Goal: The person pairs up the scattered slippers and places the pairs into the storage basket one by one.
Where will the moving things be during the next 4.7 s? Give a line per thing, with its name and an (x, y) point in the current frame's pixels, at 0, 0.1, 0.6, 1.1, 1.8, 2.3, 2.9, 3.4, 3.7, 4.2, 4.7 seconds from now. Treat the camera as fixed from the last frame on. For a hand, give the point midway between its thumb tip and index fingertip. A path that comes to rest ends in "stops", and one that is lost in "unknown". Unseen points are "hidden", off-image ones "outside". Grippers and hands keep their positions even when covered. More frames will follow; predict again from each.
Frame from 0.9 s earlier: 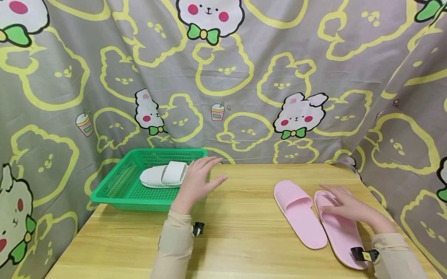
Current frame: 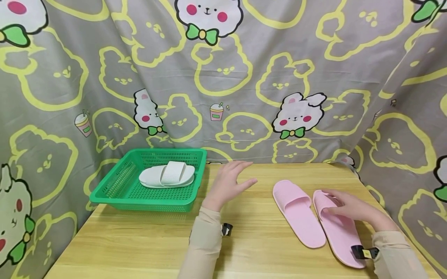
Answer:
pink slipper: (338, 229) (338, 229) (338, 229) (338, 227) (337, 226) (338, 222) stops
left hand: (255, 172) (259, 173) (271, 175) (280, 177) unknown
right hand: (325, 203) (325, 203) (326, 202) (325, 202) (327, 200) (330, 196) (334, 194) stops

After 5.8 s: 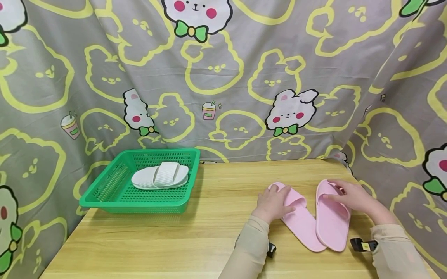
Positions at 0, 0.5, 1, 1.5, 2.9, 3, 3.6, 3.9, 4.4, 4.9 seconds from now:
pink slipper: (297, 216) (296, 215) (294, 215) (294, 216) (283, 207) (282, 206) (281, 202) (279, 200) (276, 194) (274, 188)
pink slipper: (333, 215) (332, 215) (331, 213) (331, 212) (326, 204) (326, 203) (325, 201) (325, 199) (324, 194) (324, 191)
left hand: (295, 198) (293, 197) (291, 197) (292, 197) (277, 188) (277, 187) (274, 185) (272, 183) (267, 178) (260, 176)
right hand: (329, 191) (330, 190) (329, 189) (330, 189) (333, 182) (333, 182) (334, 180) (335, 178) (340, 174) (341, 174)

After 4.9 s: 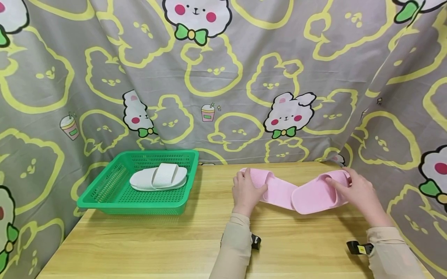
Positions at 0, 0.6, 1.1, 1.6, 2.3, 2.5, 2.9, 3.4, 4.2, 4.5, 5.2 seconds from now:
pink slipper: (272, 190) (268, 185) (268, 184) (268, 183) (264, 179) (263, 178) (263, 178) (264, 178) (266, 178) stops
pink slipper: (321, 193) (321, 190) (321, 187) (316, 186) (310, 180) (307, 178) (305, 178) (304, 178) (301, 179) stops
left hand: (258, 177) (255, 176) (255, 176) (254, 174) (251, 172) (250, 172) (251, 171) (252, 171) (257, 171) (258, 171) (260, 173)
right hand: (339, 175) (342, 175) (342, 173) (337, 172) (329, 166) (326, 165) (324, 165) (322, 166) (319, 166) stops

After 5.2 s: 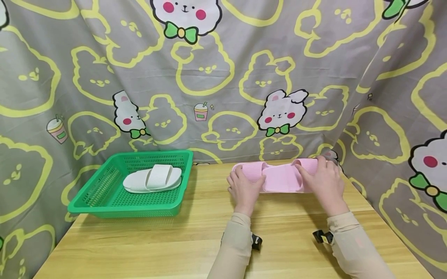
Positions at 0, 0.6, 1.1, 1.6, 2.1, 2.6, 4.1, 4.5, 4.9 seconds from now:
pink slipper: (294, 176) (290, 175) (283, 173) (280, 172) (279, 172) (279, 173) (278, 176) stops
left hand: (254, 171) (252, 171) (246, 170) (245, 170) (246, 170) (247, 170) stops
right hand: (310, 163) (307, 163) (296, 166) (292, 170) (294, 173) (297, 173) (294, 178) stops

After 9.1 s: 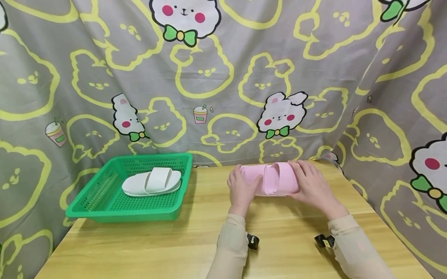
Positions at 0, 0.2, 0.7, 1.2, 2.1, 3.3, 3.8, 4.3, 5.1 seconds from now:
left hand: (252, 171) (252, 170) (253, 170) (251, 170) (252, 170) (254, 171) (255, 169) (256, 177) (259, 181)

